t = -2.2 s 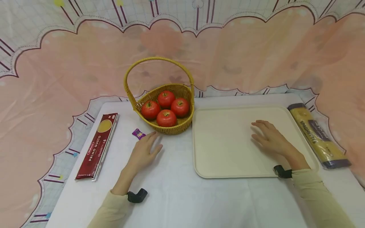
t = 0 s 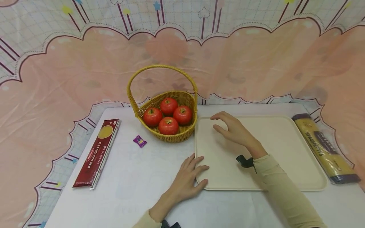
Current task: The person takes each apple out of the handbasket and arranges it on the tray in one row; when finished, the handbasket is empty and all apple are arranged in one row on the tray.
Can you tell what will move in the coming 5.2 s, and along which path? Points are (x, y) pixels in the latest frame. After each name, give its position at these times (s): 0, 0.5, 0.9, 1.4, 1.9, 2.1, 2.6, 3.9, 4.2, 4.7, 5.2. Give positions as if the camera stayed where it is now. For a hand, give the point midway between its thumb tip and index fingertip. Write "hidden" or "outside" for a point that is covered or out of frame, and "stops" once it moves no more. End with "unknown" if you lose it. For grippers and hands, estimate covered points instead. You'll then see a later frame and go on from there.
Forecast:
right hand: (209, 123) (194, 119) (185, 117) (176, 118) (174, 118) (173, 118) (173, 119) (172, 115) (172, 115) (173, 118) (177, 119)

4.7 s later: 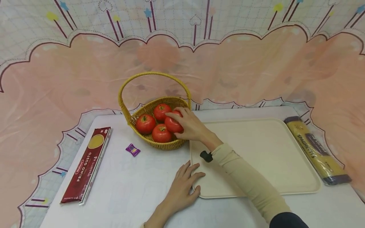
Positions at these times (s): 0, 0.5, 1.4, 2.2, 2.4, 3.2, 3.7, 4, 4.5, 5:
red apple: (175, 121) (179, 123) (185, 124) (195, 125) (197, 124) (202, 124) (203, 125) (204, 126) stops
right hand: (167, 124) (171, 125) (179, 124) (189, 124) (191, 124) (195, 123) (197, 123) (198, 124) stops

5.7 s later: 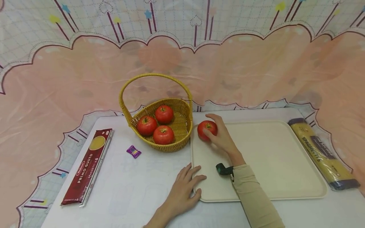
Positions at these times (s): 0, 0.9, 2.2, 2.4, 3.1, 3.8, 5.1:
red apple: (164, 135) (164, 135) (164, 135) (164, 135) (162, 134) (163, 131) (177, 124)
right hand: (201, 123) (184, 128) (161, 134) (159, 134) (155, 135) (155, 131) (168, 123)

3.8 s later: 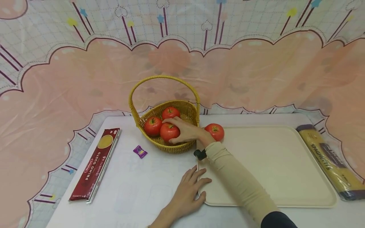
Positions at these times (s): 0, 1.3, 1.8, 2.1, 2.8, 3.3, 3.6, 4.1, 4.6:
red apple: (170, 132) (184, 126) (189, 126) (193, 125) (201, 128) (206, 129) (210, 128) (216, 127) (221, 125)
right hand: (162, 132) (175, 125) (180, 124) (184, 125) (192, 127) (199, 126) (203, 125) (209, 123) (214, 122)

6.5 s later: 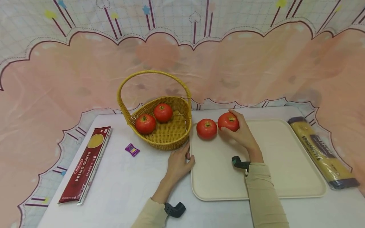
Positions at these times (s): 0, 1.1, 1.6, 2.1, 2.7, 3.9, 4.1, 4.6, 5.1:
right hand: (222, 119) (225, 120) (219, 116) (199, 115) (177, 114) (161, 116) (159, 115) (156, 114) (153, 114)

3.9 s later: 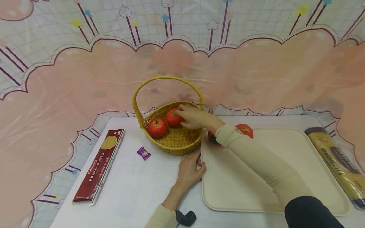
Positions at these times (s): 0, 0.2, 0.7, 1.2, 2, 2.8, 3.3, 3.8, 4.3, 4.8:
right hand: (174, 120) (172, 119) (168, 118) (166, 118) (165, 119) (164, 118) (165, 117) (166, 118) (168, 118) (171, 118)

